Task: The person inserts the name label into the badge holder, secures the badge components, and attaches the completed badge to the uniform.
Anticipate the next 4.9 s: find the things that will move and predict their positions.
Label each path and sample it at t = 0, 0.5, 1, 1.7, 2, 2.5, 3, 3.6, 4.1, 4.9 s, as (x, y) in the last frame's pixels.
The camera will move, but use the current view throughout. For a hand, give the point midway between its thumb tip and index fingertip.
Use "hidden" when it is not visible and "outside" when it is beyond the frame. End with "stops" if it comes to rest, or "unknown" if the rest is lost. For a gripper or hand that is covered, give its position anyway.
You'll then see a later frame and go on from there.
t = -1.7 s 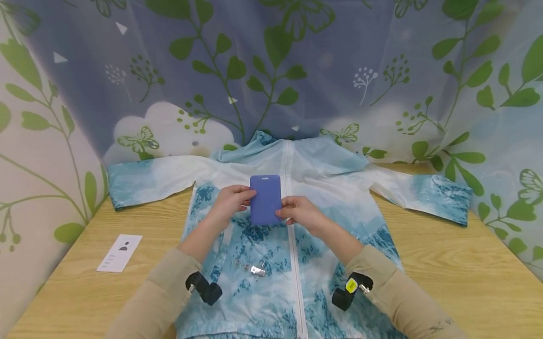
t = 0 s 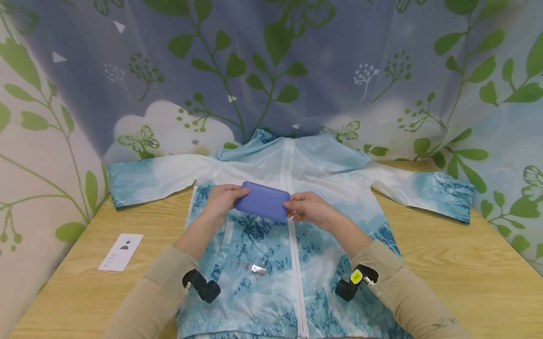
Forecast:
purple badge holder frame with clear window: (264, 202) (267, 199) (267, 199) (268, 198) (268, 199) (271, 199) (273, 198) (272, 200) (274, 200) (278, 201)
right hand: (284, 205) (286, 202) (283, 200) (285, 198) (285, 197) (289, 196) (290, 196) (290, 197) (292, 198) (295, 199)

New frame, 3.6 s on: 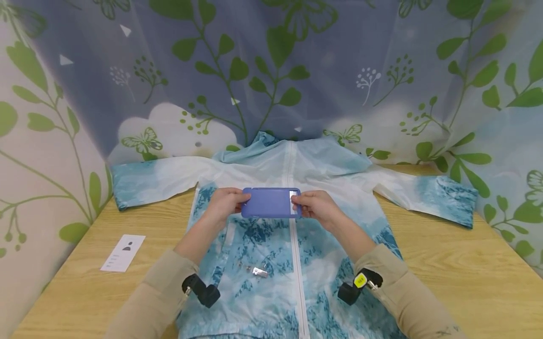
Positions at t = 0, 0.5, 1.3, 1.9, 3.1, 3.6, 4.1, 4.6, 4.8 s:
purple badge holder frame with clear window: (274, 202) (276, 203) (280, 203) (282, 204) (284, 205) (285, 205) (289, 204) (294, 204) (296, 204)
right hand: (292, 200) (294, 200) (297, 201) (299, 203) (300, 203) (302, 203) (304, 202) (308, 201) (310, 202)

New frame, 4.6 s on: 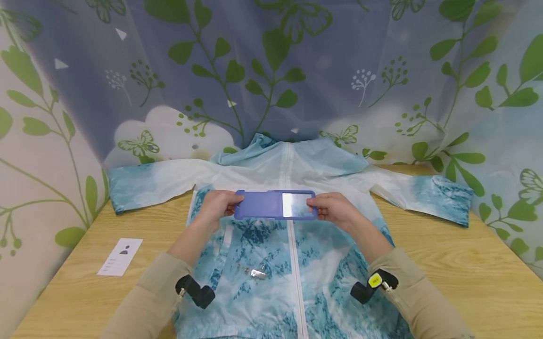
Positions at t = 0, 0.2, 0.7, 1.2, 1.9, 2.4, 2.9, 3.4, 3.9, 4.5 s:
purple badge holder frame with clear window: (291, 205) (293, 205) (298, 204) stops
purple badge holder back cover: (259, 204) (257, 204) (249, 204) (239, 210) (228, 223) (224, 227) stops
left hand: (244, 196) (242, 195) (234, 196) (226, 204) (216, 214) (212, 220) (210, 219) (201, 217) (175, 216) (148, 227)

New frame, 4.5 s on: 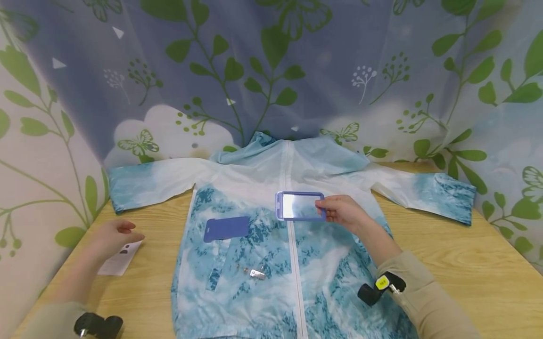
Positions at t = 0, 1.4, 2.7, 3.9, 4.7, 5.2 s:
white printed name card: (120, 258) (120, 258) (118, 257) (118, 256) (122, 247) (126, 238)
left hand: (148, 227) (138, 237) (136, 240) (132, 238) (129, 226) (131, 215)

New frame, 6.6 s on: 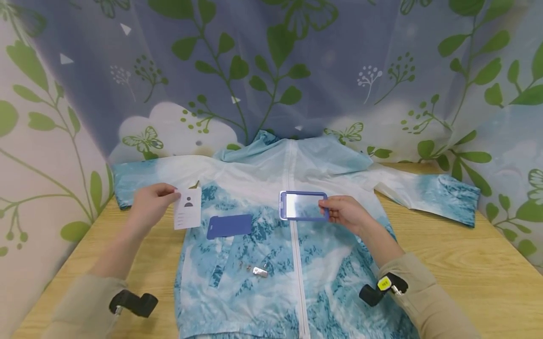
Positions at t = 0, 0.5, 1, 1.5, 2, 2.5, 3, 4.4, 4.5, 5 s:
white printed name card: (187, 208) (204, 205) (220, 195) (238, 193) (256, 196) (271, 199) (286, 206) (286, 216) (286, 215) (283, 212)
left hand: (183, 193) (201, 189) (217, 182) (234, 184) (251, 189) (268, 193) (282, 202) (275, 212) (274, 211) (274, 207)

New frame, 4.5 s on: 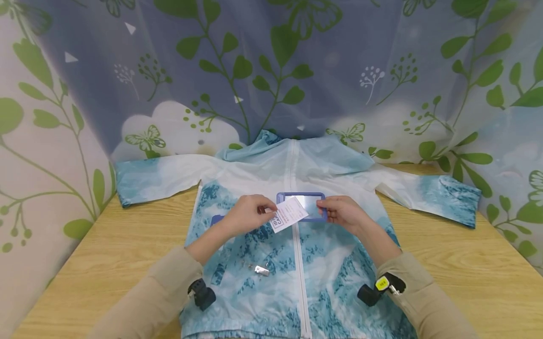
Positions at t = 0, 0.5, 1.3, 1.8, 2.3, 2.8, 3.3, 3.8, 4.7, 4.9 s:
white printed name card: (288, 215) (285, 211) (288, 208) (292, 207) (297, 208) (298, 210) (296, 210) (296, 210) (299, 208) (301, 208)
left hand: (276, 211) (276, 206) (280, 200) (284, 199) (287, 200) (284, 195) (276, 198) (276, 199) (261, 199) (253, 204)

